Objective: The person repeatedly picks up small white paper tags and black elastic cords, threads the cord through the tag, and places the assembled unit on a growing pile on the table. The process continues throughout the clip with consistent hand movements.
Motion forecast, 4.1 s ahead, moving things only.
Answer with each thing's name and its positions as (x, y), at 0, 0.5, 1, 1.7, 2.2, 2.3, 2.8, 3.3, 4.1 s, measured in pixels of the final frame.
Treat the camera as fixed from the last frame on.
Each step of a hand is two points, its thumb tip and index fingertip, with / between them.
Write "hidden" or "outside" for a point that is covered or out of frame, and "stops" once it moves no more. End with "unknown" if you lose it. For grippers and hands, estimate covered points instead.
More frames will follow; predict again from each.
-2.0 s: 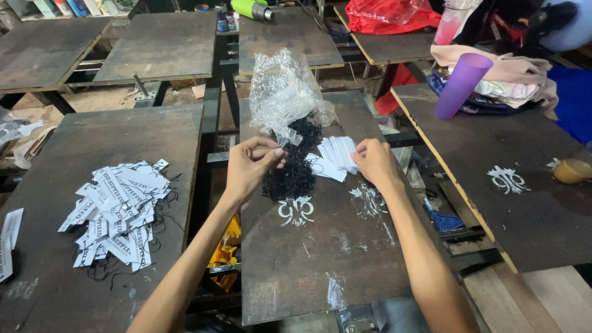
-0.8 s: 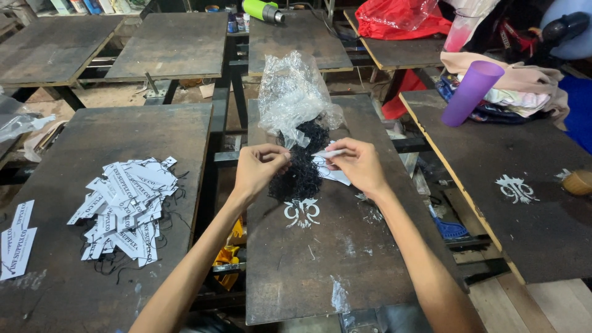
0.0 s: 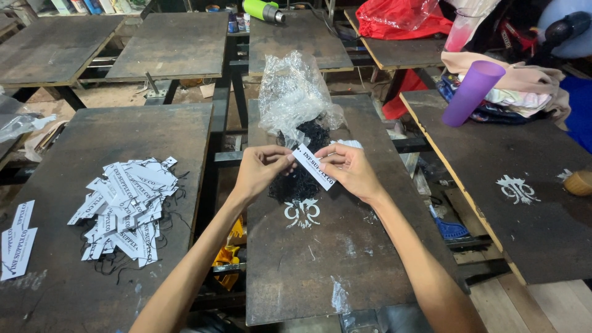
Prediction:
white printed paper tag: (314, 166) (313, 170) (313, 168) (315, 166) (321, 172) (321, 171) (317, 157) (299, 141) (218, 97)
black elastic cord: (293, 155) (292, 158) (295, 158) (299, 161) (305, 164) (305, 164) (296, 151) (276, 138) (194, 106)
left hand: (294, 157)/(297, 153) (294, 158)/(297, 153) (295, 157)/(299, 153) (298, 160)/(301, 153) (305, 165)/(308, 159) (306, 165)/(309, 160) (290, 151)/(293, 150) (273, 136)/(275, 135) (197, 108)/(197, 104)
right hand: (319, 166)/(315, 154) (318, 169)/(313, 157) (320, 165)/(313, 156) (318, 166)/(314, 157) (311, 162)/(307, 163) (313, 162)/(309, 163) (330, 146)/(329, 148) (367, 127)/(364, 130) (323, 153)/(323, 146)

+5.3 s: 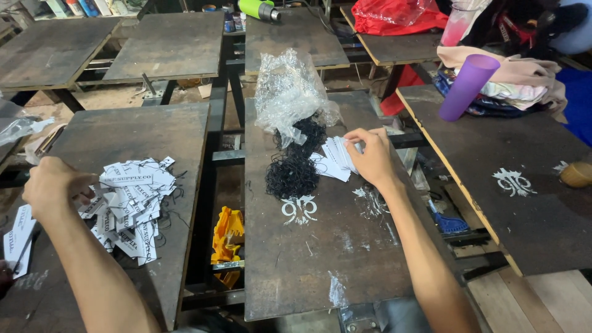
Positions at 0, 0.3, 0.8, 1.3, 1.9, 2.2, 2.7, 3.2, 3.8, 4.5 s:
black elastic cord: hidden hidden hidden hidden hidden (293, 181) (301, 169) (302, 166) (305, 167) (309, 157)
left hand: (92, 181)/(89, 197) (92, 149)/(97, 151) (221, 147)/(221, 142) (289, 178)/(288, 173) (282, 178)/(279, 171) (279, 179)/(277, 172) (299, 173)/(301, 165) (297, 170)/(301, 166) (295, 181)/(294, 171) (291, 174)/(292, 170)
right hand: (346, 143)/(343, 140) (347, 147)/(343, 145) (334, 158)/(331, 155) (296, 190)/(297, 186) (291, 193)/(294, 193) (301, 177)/(302, 177) (302, 169)/(303, 161) (305, 168)/(305, 155) (317, 156)/(319, 144) (341, 136)/(343, 136)

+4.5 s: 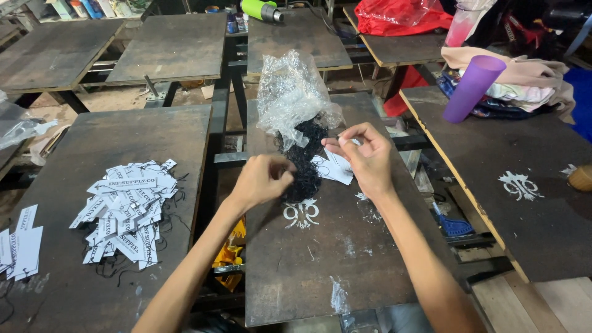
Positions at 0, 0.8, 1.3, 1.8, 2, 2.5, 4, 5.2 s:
white printed paper tag: hidden hidden hidden hidden hidden (367, 151) (309, 153) (308, 160)
black elastic cord: (310, 159) (293, 163) (291, 166) (290, 165) (291, 168) (289, 169) (288, 158) (290, 157)
left hand: (292, 176)/(293, 172) (274, 141)/(277, 136) (273, 139)/(279, 135) (294, 163)/(295, 157) (293, 170)/(292, 168) (291, 173)/(291, 162) (287, 159)/(290, 157) (290, 158)/(296, 157)
right hand: (342, 138)/(344, 138) (310, 192)/(311, 188) (315, 205)/(315, 201) (360, 152)/(365, 148) (359, 158)/(363, 157) (371, 159)/(371, 154) (316, 157)/(316, 159) (315, 160)/(310, 163)

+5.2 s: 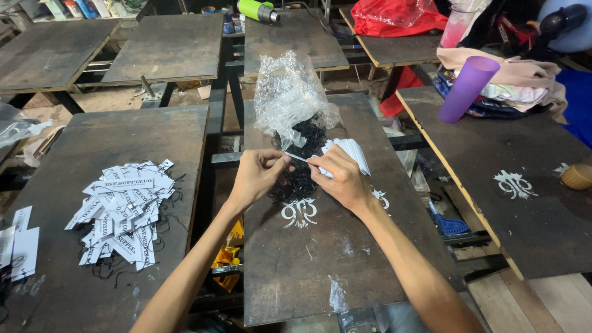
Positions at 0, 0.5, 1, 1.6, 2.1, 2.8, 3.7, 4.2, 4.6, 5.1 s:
white printed paper tag: (305, 161) (302, 157) (305, 167) (312, 171) (312, 166) (304, 157) (292, 161) (289, 158) (279, 149) (227, 129)
black elastic cord: (288, 158) (288, 158) (294, 163) (300, 167) (300, 161) (291, 146) (281, 143) (277, 140) (264, 133) (209, 112)
left hand: (288, 159)/(293, 158) (288, 157)/(292, 154) (294, 166)/(298, 162) (301, 168)/(306, 167) (296, 164)/(301, 167) (282, 152)/(285, 147) (276, 149)/(278, 143) (271, 147)/(274, 143) (258, 139)/(263, 137) (206, 118)/(209, 117)
right hand: (312, 161)/(308, 164) (311, 163)/(306, 165) (307, 162)/(305, 160) (308, 163)/(308, 165) (313, 156)/(316, 157) (338, 138)/(339, 141) (360, 128)/(361, 130) (364, 128)/(364, 129) (341, 146)/(341, 145) (337, 148)/(337, 149)

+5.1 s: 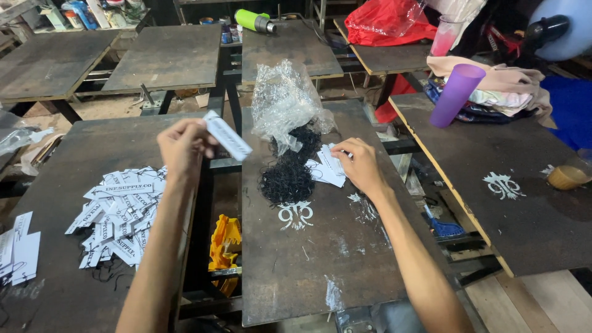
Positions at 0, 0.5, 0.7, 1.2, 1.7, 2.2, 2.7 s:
white printed paper tag: (227, 135) (122, 171) (114, 189) stops
black elastic cord: (209, 119) (109, 154) (105, 171) hidden hidden hidden hidden
left hand: (206, 125)/(208, 124) (99, 156)/(100, 156) (103, 163)/(94, 176) (96, 170)/(86, 171) (183, 150)/(177, 146) (277, 166)/(272, 165) (286, 189)/(289, 181)
right hand: (333, 153)/(332, 154) (336, 153)/(334, 152) (336, 154)/(335, 152) (336, 154)/(335, 151) (325, 166)/(324, 165) (301, 179)/(302, 176) (301, 185)/(301, 182)

